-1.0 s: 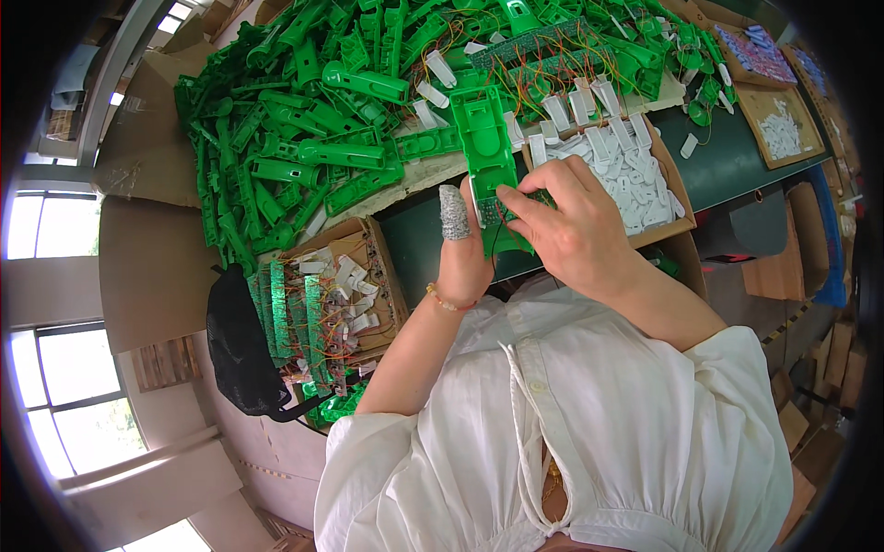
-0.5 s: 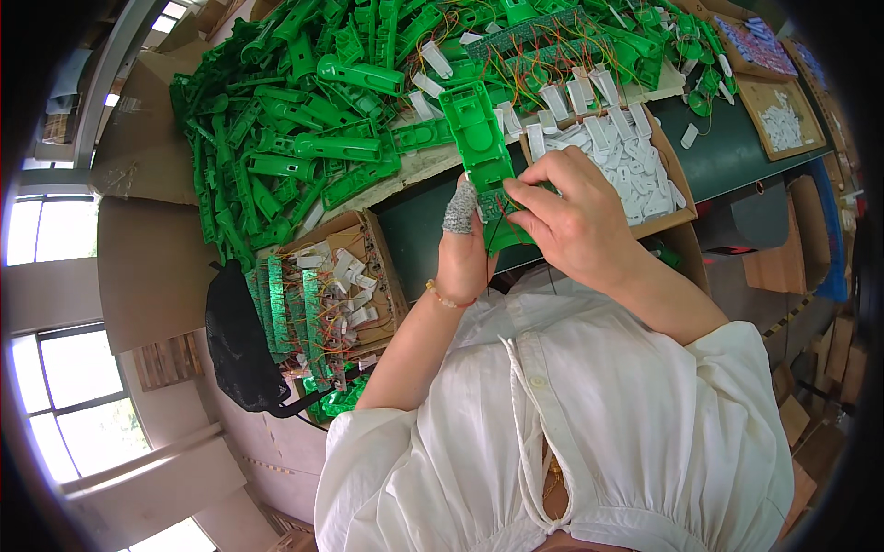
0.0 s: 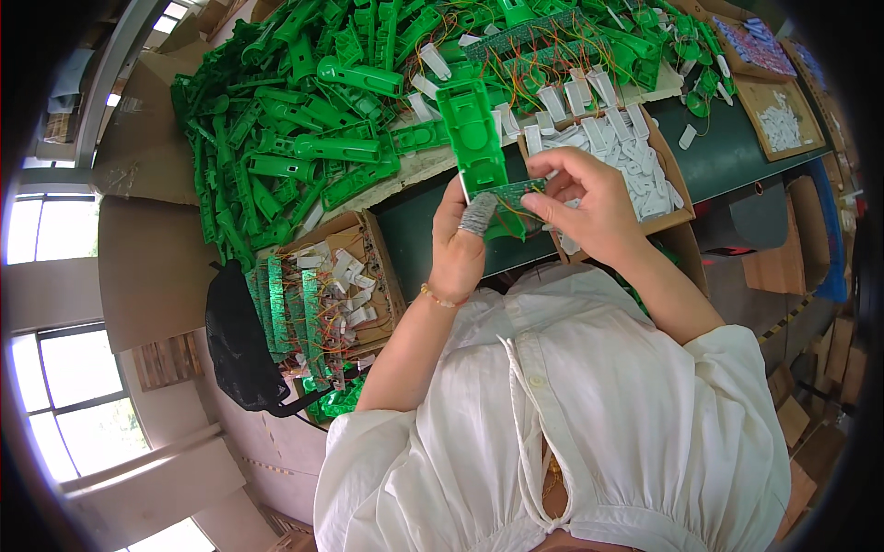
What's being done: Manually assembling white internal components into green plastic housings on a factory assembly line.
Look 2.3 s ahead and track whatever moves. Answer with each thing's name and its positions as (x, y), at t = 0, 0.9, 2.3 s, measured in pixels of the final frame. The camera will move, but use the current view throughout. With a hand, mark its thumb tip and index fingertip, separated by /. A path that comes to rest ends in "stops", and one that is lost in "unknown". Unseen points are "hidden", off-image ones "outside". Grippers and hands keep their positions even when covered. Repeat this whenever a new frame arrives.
green plastic housing: (478, 149) (514, 140) (605, 156)
left hand: (486, 197)/(493, 167) (509, 222)/(502, 160) (347, 196)/(336, 173)
right hand: (530, 204)/(529, 176) (526, 203)/(513, 173) (610, 149)/(556, 150)

